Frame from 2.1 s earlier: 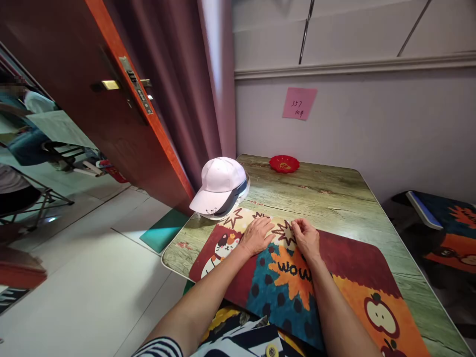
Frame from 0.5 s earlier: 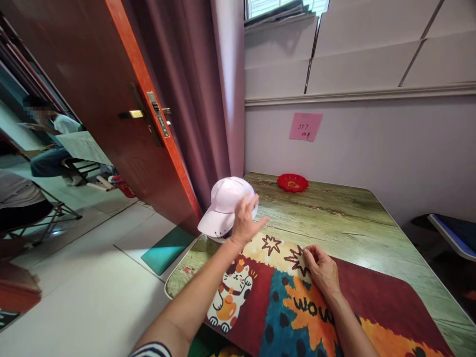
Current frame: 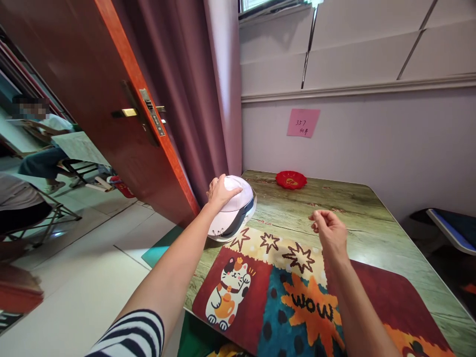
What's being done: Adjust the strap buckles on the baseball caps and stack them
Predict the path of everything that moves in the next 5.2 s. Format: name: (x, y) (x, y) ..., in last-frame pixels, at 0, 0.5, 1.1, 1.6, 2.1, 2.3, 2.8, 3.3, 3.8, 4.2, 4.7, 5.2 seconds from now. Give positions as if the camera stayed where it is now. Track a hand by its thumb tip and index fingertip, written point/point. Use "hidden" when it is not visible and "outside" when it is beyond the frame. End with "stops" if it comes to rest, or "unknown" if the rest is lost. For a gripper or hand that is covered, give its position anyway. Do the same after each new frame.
pink baseball cap: (231, 201) (231, 201) (228, 200) (227, 189) (281, 199) (294, 215) (305, 228) (300, 232) (306, 232) (305, 218) (303, 226) (295, 228)
left hand: (241, 190)/(227, 177) (233, 186)/(220, 176) (226, 184)/(221, 176) (224, 175)/(220, 170) (270, 179)/(266, 173) (284, 190)/(280, 186) (266, 199)/(290, 205) (252, 203)/(282, 194) (266, 204)/(275, 200) (271, 190)/(273, 187) (279, 211)/(280, 211) (282, 221)/(293, 218)
right hand: (314, 212)/(313, 216) (359, 205)/(357, 209) (350, 206)/(347, 211) (351, 206)/(347, 211) (322, 204)/(304, 203) (320, 205)/(304, 200) (344, 204)/(319, 204) (330, 208)/(318, 203) (347, 203)/(329, 204) (342, 207)/(343, 202) (340, 225)/(333, 224) (303, 224)/(301, 226)

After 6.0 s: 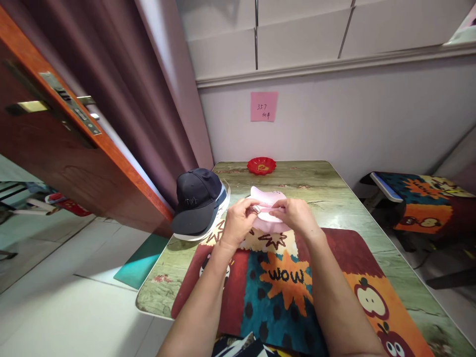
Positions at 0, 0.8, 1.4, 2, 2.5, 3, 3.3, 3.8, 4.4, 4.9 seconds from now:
left hand: (257, 212)/(263, 206) (264, 206)/(264, 203) (266, 210)/(270, 201) (266, 206)/(264, 200) (266, 207)/(264, 200) (266, 207)/(265, 200) (265, 209)/(266, 201) stops
right hand: (271, 210)/(274, 212) (263, 204)/(264, 211) (266, 200)/(273, 212) (269, 196)/(272, 206) (269, 200)/(273, 212) (268, 201)/(273, 214) (268, 203)/(275, 215) (270, 206)/(275, 217) (270, 207)/(272, 216) (269, 207)/(271, 216)

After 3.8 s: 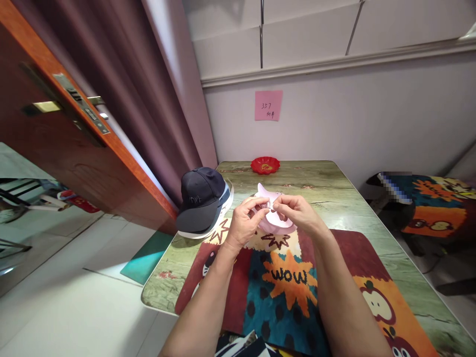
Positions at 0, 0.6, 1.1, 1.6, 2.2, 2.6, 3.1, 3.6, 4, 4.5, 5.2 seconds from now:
left hand: (267, 210)/(270, 201) (267, 210)/(272, 203) (267, 210)/(272, 204) (265, 210)/(270, 202) (264, 211)/(268, 203) (265, 210)/(267, 202) (263, 210)/(266, 204) (261, 210)/(268, 202) (261, 210)/(268, 203) (260, 207)/(263, 201) (261, 203)/(258, 208)
right hand: (272, 205)/(278, 216) (273, 206)/(275, 215) (272, 206)/(274, 215) (270, 201)/(274, 213) (268, 205)/(273, 213) (266, 203)/(273, 214) (266, 203)/(269, 213) (269, 200)/(272, 207) (267, 201)/(269, 205) (261, 209)/(259, 197) (260, 210)/(258, 201)

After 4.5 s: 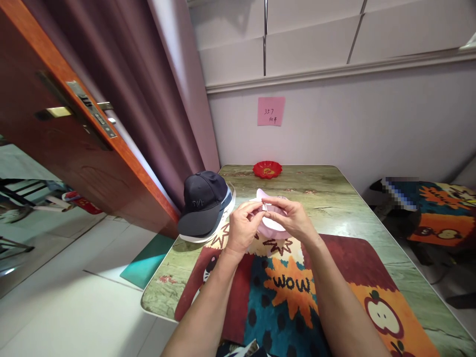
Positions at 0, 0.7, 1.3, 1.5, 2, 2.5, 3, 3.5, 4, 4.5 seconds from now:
left hand: (264, 212)/(266, 206) (264, 208)/(261, 213) (256, 207)/(254, 211) (254, 208)/(253, 210) (268, 214)/(267, 215) (268, 211)/(267, 215) (261, 204)/(267, 208) (276, 215)/(269, 208) (274, 215)/(273, 214) (271, 216)/(273, 215)
right hand: (264, 214)/(262, 202) (263, 215)/(261, 206) (267, 215)/(266, 209) (271, 216)/(269, 212) (271, 220)/(267, 213) (282, 208)/(284, 217) (271, 211)/(272, 210) (271, 208)/(272, 207) (267, 210)/(265, 211) (271, 213)/(266, 217)

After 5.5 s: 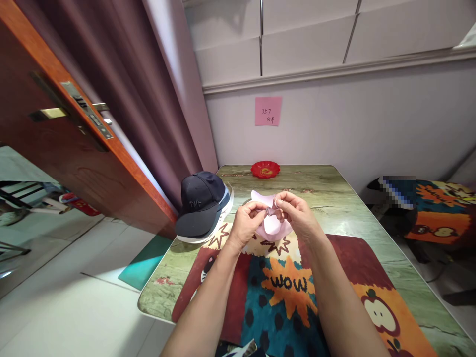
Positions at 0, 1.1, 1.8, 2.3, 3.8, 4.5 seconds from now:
left hand: (269, 213)/(270, 211) (270, 212)/(268, 212) (273, 215)/(273, 210) (275, 218)/(281, 215) (275, 217)/(276, 212) (267, 215)/(267, 208)
right hand: (276, 201)/(277, 205) (276, 211)/(277, 214) (278, 212)/(277, 216) (281, 216)/(282, 221) (277, 214)/(278, 219) (270, 217)/(267, 200)

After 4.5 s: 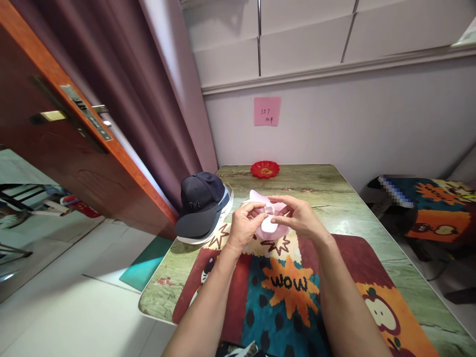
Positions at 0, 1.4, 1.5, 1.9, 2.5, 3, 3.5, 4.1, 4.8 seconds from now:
left hand: (267, 215)/(267, 208) (264, 213)/(263, 217) (263, 214)/(262, 218) (261, 211)/(259, 217) (259, 211)/(265, 209) (263, 215)/(265, 218) stops
right hand: (269, 218)/(267, 200) (267, 215)/(264, 212) (267, 216)/(262, 209) (266, 214)/(264, 212) (268, 214)/(264, 206) (268, 213)/(271, 220) (268, 213)/(271, 221) (264, 215)/(267, 221) (263, 215)/(266, 219)

